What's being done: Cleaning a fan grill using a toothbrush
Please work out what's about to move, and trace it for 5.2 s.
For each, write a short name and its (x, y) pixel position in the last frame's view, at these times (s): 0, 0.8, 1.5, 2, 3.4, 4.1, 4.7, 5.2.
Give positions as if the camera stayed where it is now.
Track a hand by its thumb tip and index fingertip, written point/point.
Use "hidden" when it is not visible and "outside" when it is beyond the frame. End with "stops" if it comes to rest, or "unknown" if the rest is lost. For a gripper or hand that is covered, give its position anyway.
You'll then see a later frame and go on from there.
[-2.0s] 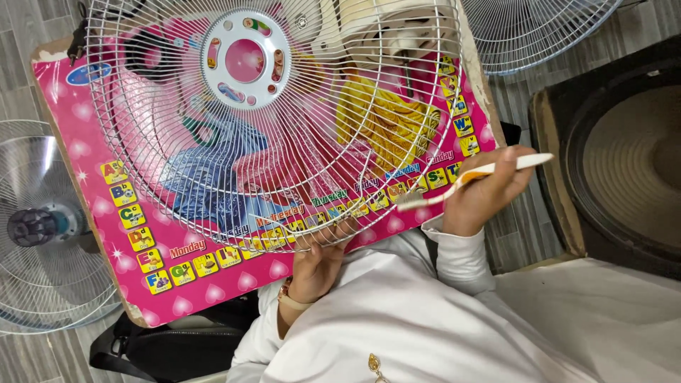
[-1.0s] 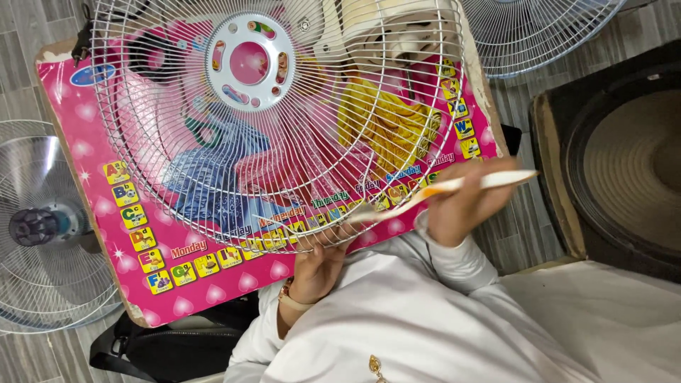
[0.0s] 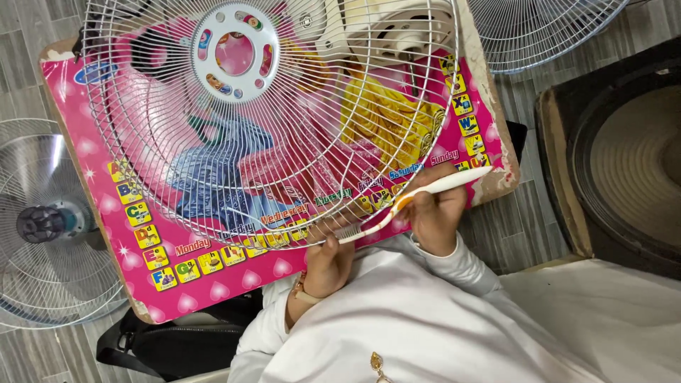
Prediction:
white and orange toothbrush: (415, 196) (471, 145) (465, 155) (471, 152) (438, 179) (354, 371) (466, 339) (505, 232)
left hand: (333, 238)/(344, 214) (323, 240)/(336, 230) (319, 239)/(328, 233) (322, 239)/(333, 232) (325, 243)/(335, 232) (323, 241)/(333, 232) (325, 251)/(331, 228) (299, 251)/(278, 216)
right hand: (422, 195)/(425, 187) (498, 134)/(481, 137) (490, 143)/(483, 143) (481, 136)/(483, 142) (443, 169)/(444, 175) (431, 369)/(443, 370) outside/(506, 375) (497, 228)/(493, 219)

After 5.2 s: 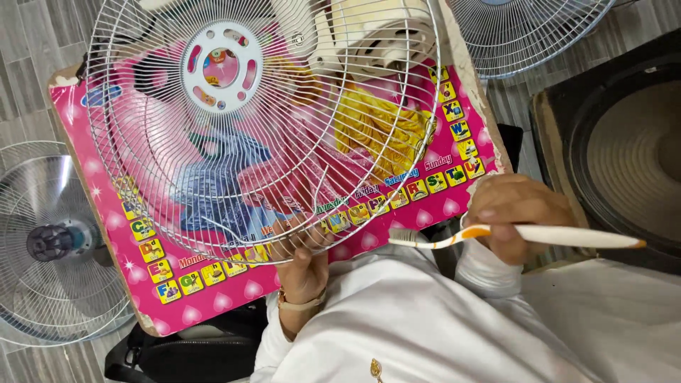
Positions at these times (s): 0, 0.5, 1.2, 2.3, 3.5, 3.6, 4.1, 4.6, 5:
white wire fan grill with open hub: (243, 82) (241, 60) (270, 73) (263, 86) stops
white and orange toothbrush: (500, 231) (541, 243) hidden (421, 205) (477, 172) (467, 182) (483, 167) (436, 204) (471, 180)
left hand: (301, 256)/(280, 222) (305, 275)/(284, 259) (279, 254)/(266, 230) (321, 256)/(315, 231) (336, 253)/(337, 235) stops
right hand: (492, 227)/(488, 218) (533, 235)/(521, 241) (443, 306)/(424, 296) (418, 211)/(423, 200) (500, 170)/(490, 170) (495, 175)/(483, 177) (518, 158)/(505, 157) (449, 196)/(446, 197) (492, 171)/(483, 171)

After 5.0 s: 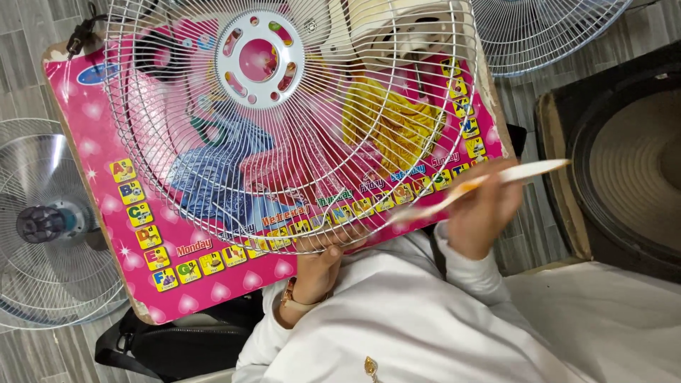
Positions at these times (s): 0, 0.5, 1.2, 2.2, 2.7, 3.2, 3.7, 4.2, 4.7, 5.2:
white and orange toothbrush: (479, 182) (444, 203) (433, 210) (449, 210) (460, 200) (426, 214) (479, 183) (440, 207) (465, 192) (451, 191)
left hand: (341, 248)/(345, 235) (335, 245)/(341, 232) (334, 247)/(345, 234) (315, 247)/(339, 232) (310, 245)/(341, 228) stops
right hand: (501, 173)/(491, 173) (462, 201)/(451, 197) (450, 205)/(443, 202) (463, 209)/(460, 202) (479, 197)/(470, 194) (433, 207)/(431, 210) (509, 183)/(493, 183) (446, 206)/(445, 201) (477, 189)/(480, 189) (465, 185)/(462, 187)

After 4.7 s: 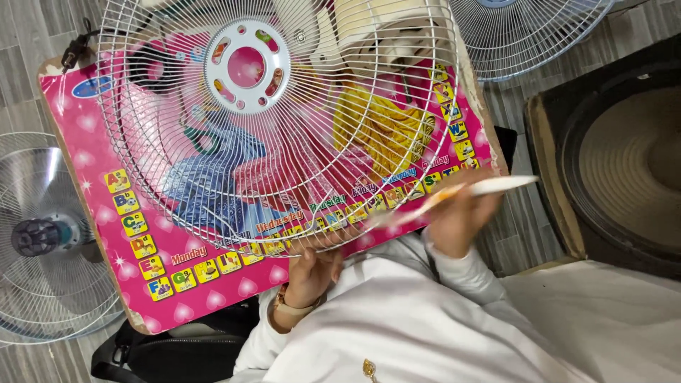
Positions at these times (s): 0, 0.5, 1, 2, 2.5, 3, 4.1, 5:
white wire fan grill with open hub: (263, 79) (262, 78) (259, 75) (246, 85) stops
white and orange toothbrush: (455, 190) (442, 190) (446, 183) (464, 167) (424, 202) (467, 164) (420, 200) (441, 181)
right hand: (466, 187)/(470, 187) (455, 184)/(453, 185) (457, 173)/(457, 173) (477, 155)/(475, 154) (435, 199)/(433, 194) (488, 161)/(505, 144) (425, 190)/(453, 174) (447, 173)/(478, 163)

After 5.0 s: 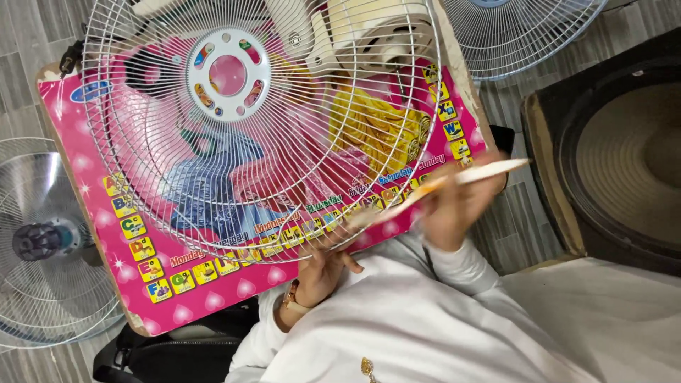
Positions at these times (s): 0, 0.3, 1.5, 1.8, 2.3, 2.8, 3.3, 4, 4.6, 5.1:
white wire fan grill with open hub: (245, 86) (247, 87) (236, 88) (237, 87) (230, 87) (225, 88) (234, 89) (228, 86) (234, 89) (234, 86)
white and orange toothbrush: (439, 183) (423, 195) (470, 168) (412, 195) (454, 163) (402, 201) (451, 170) (456, 171) (461, 165) (409, 204)
left hand: (314, 252)/(337, 234) (314, 254)/(335, 240) (287, 262)/(308, 255) (319, 246)/(342, 220) (297, 249)/(344, 217) (291, 253)/(333, 223) (293, 251)/(338, 221) (294, 251)/(334, 220) (296, 251)/(338, 223) (296, 252)/(344, 225)
right hand: (445, 176)/(475, 165) (429, 179)/(463, 170) (496, 163)/(515, 153) (429, 185)/(443, 171) (468, 154)/(489, 131) (410, 191)/(437, 175) (477, 164)/(489, 152) (481, 162)/(502, 153) (491, 156)/(503, 147) (424, 195)/(449, 182)

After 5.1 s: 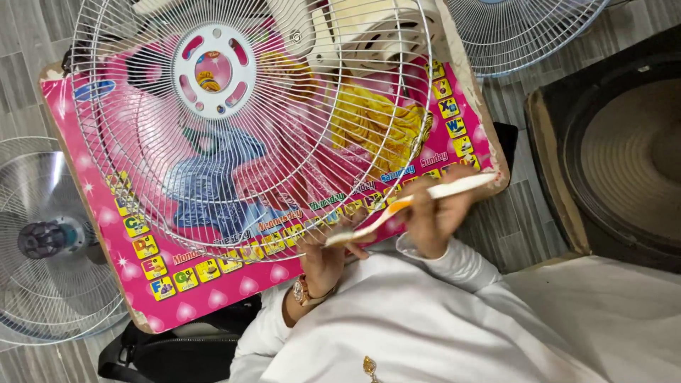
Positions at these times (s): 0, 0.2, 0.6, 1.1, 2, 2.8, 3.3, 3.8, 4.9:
white wire fan grill with open hub: (232, 84) (239, 85) (239, 83) (245, 86) (246, 84) (234, 85) (219, 77) (227, 81) (247, 73)
white and orange toothbrush: (410, 201) (456, 167) (414, 193) (424, 188) (419, 204) (458, 168) (443, 177) (418, 196) (439, 183)
left hand: (296, 250)/(345, 223) (298, 252)/(356, 219) (300, 248)/(369, 221) (330, 238)/(372, 210) (342, 235)/(374, 220) (295, 256)/(343, 237) (268, 260)/(326, 229) (308, 247)/(330, 232) (330, 245)/(341, 236)
right hand: (425, 192)/(451, 179) (480, 158)/(509, 150) (427, 180)/(458, 168) (445, 174)/(467, 164) (430, 191)/(465, 176) (490, 159)/(503, 148) (443, 145)/(435, 145) (413, 178)/(399, 163) (456, 177)/(470, 168)

